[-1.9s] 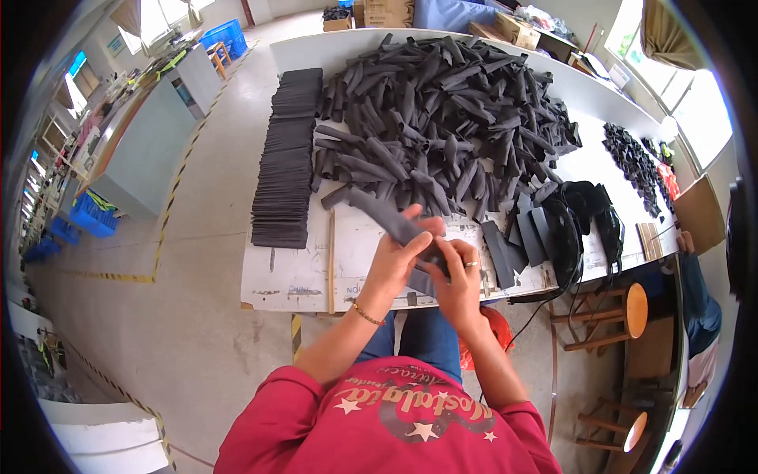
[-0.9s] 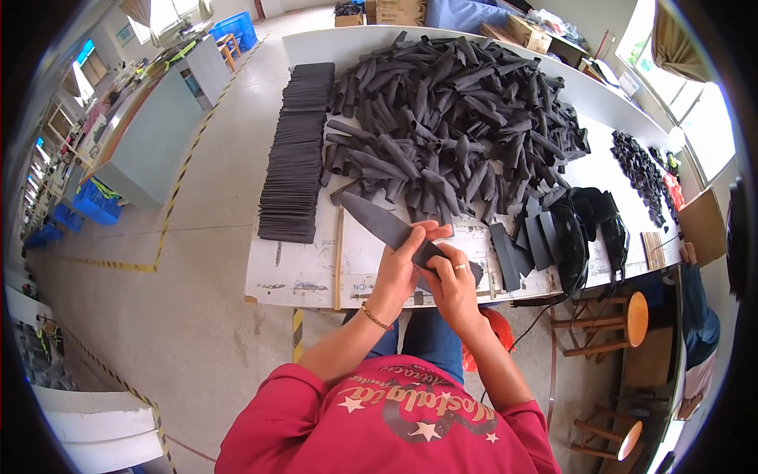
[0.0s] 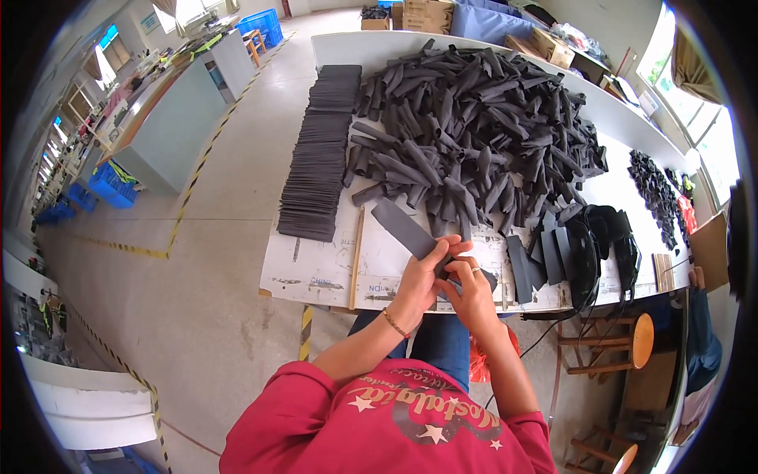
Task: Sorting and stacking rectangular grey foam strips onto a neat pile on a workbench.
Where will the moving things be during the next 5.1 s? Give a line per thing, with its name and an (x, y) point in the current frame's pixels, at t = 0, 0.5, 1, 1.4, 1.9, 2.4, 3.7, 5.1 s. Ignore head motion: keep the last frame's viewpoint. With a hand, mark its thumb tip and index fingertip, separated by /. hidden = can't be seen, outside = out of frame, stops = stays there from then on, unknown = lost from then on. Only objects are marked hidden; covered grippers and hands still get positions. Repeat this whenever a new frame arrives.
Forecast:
grey fabric sleeve: (411, 233) (416, 235) (415, 237) (415, 237) (413, 236) (424, 240) (452, 248) (459, 268)
left hand: (442, 239)/(456, 238) (422, 221)/(439, 217) (426, 223)/(441, 220) (425, 224)/(440, 218) (417, 222)/(434, 214) (424, 223)/(443, 218) (428, 239)/(429, 240) (397, 203)/(396, 199)
right hand: (445, 280)/(451, 271) (452, 277)/(458, 274) (451, 273)/(457, 269) (449, 271)/(455, 268) (441, 271)/(447, 268) (458, 258)/(453, 262) (480, 267)/(476, 262) (512, 279)/(515, 275)

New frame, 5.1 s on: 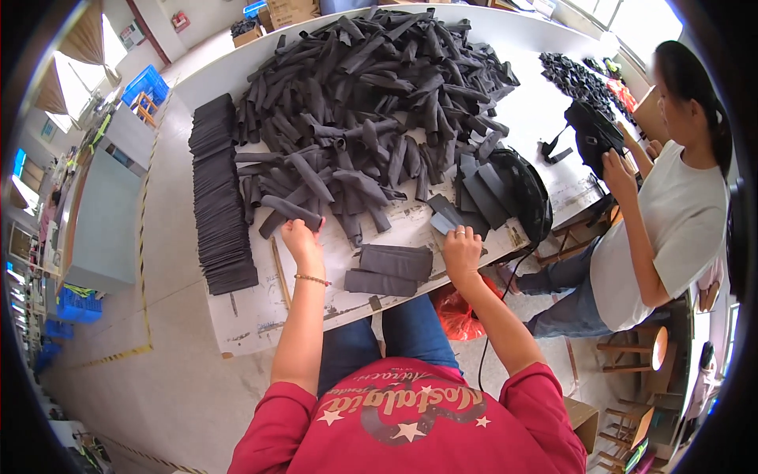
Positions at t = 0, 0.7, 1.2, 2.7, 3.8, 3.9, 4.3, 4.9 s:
grey fabric sleeve: (293, 212) (304, 209) (322, 230) (305, 251) (297, 254) (297, 253) (308, 254) (313, 254)
flat black insert strip: (452, 218) (384, 250) (385, 258) (375, 268) (367, 264) (368, 264) (366, 264) hidden
left hand: (301, 218)/(299, 214) (308, 222)/(320, 217) (323, 232)/(330, 223) (337, 241)/(350, 237) (319, 236)/(336, 235) (319, 236)/(336, 234) (336, 239)/(353, 238) (297, 234)/(316, 221)
right hand: (452, 240)/(454, 234) (388, 270)/(397, 253) (389, 269)/(382, 249) (365, 276)/(365, 256) (382, 284)/(386, 278) (385, 284)/(389, 279) (369, 278)/(372, 274) (375, 277)/(376, 270)

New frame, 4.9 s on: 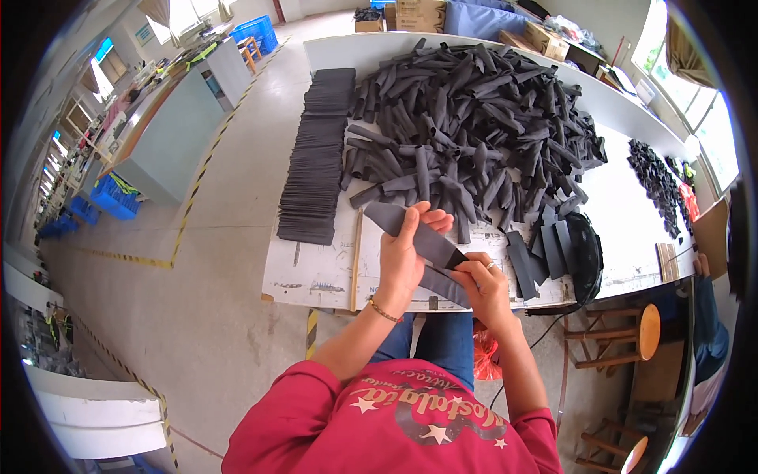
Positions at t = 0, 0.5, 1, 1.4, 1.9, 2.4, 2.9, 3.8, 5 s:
grey fabric sleeve: (415, 233) (416, 234) (412, 235) (408, 233) (421, 233) (442, 238) (452, 227) (458, 229) (470, 271)
left hand: (412, 210)/(428, 207) (423, 220)/(438, 218) (422, 221)/(438, 218) (417, 219)/(435, 215) (413, 217)/(433, 210) (410, 219)/(424, 210) (437, 236)/(440, 238) (453, 269)/(455, 272) (410, 224)/(409, 223)
right hand: (457, 275)/(462, 269) (455, 268)/(459, 264) (452, 266)/(455, 262) (449, 267)/(453, 262) (459, 253)/(458, 259) (459, 260)/(469, 258) (470, 257)/(464, 255) (472, 255)/(464, 259) (489, 282)/(494, 279)

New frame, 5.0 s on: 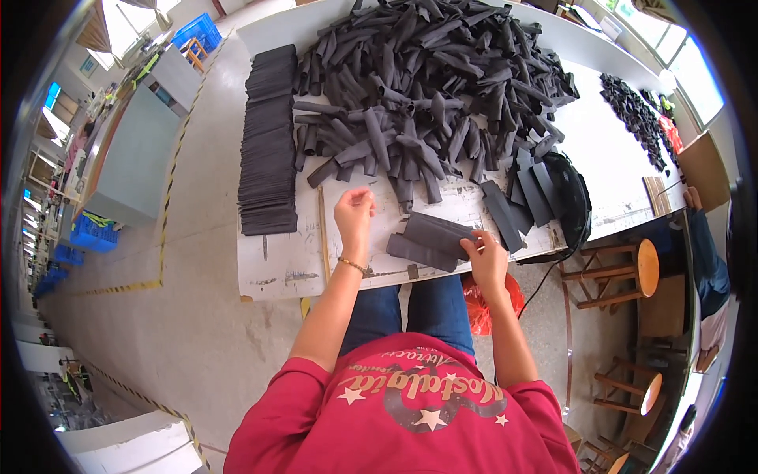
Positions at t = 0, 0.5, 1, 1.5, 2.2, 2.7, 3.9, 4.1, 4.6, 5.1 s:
grey fabric sleeve: (377, 139) (376, 138) (366, 132) (368, 173) (380, 199) (373, 197) (343, 208) (346, 210) (357, 213) (359, 213)
flat black insert strip: (499, 213) (496, 204) (499, 202) (447, 218) (443, 225) (434, 224) (425, 237) (430, 238) hidden hidden
left hand: (372, 192)/(370, 190) (374, 150)/(365, 150) (370, 149)/(362, 149) (376, 177)/(378, 175) (386, 197)/(395, 192) (399, 205)/(397, 187) (386, 197)/(401, 202) (390, 202)/(405, 208) (357, 182)/(375, 174) (372, 193)/(391, 189)
right hand: (468, 238)/(473, 234) (493, 221)/(503, 216) (495, 223)/(500, 216) (444, 234)/(458, 218) (435, 232)/(431, 217) (424, 235)/(429, 207) (413, 254)/(419, 239) (405, 250)/(412, 235) (424, 252)/(429, 242) (413, 243)/(417, 235)

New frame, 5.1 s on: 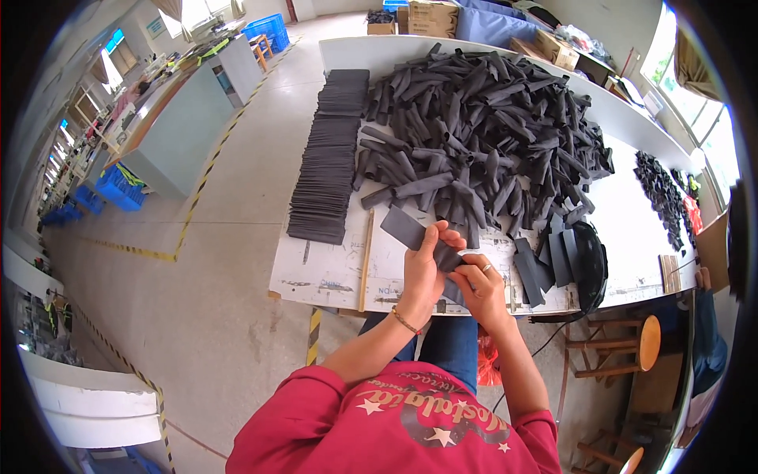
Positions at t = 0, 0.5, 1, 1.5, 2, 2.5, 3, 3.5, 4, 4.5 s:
grey fabric sleeve: (422, 238) (417, 238) (409, 237) (417, 234) (441, 239) (442, 238) (462, 243) (468, 238) (463, 236) (465, 252)
left hand: (430, 225)/(445, 225) (435, 230)/(449, 231) (429, 225)/(445, 225) (422, 223)/(440, 220) (426, 225)/(443, 223) (424, 223)/(441, 221) (417, 231)/(424, 228) (439, 245)/(443, 249) (458, 268)/(460, 272) (429, 242)/(434, 243)
right hand: (453, 277)/(459, 270) (452, 275)/(457, 269) (450, 274)/(455, 269) (445, 264)/(448, 267) (458, 248)/(452, 253) (443, 270)/(451, 258) (482, 269)/(481, 263) (485, 260)/(477, 260) (478, 264)/(472, 261) (486, 269)/(481, 268)

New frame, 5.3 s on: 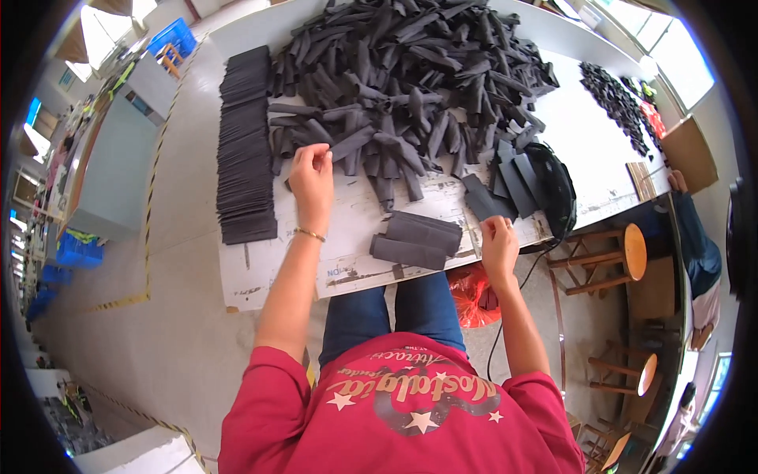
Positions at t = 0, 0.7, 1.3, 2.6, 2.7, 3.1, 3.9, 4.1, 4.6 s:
grey fabric sleeve: hidden (326, 163) (344, 201) (363, 212) (367, 212) (340, 218) (341, 215) (343, 217) (352, 216)
flat black insert strip: (483, 201) (481, 201) (416, 230) (429, 231) (427, 229) (418, 239) (406, 240) hidden hidden
left hand: (333, 155)/(328, 150) (329, 167)/(330, 161) (338, 200)/(338, 193) (367, 209)/(371, 194) (371, 210)/(373, 191) (380, 209)/(389, 195) (380, 210)/(390, 200) (386, 214)/(396, 203) (356, 198)/(368, 185)
right hand: (481, 226)/(487, 226) (498, 214)/(497, 196) (420, 246)/(429, 218) (426, 239)/(422, 224) (424, 240)/(420, 221) (389, 248)/(395, 218) (397, 257)/(403, 238) (398, 254)/(403, 237) (404, 241)/(409, 234)

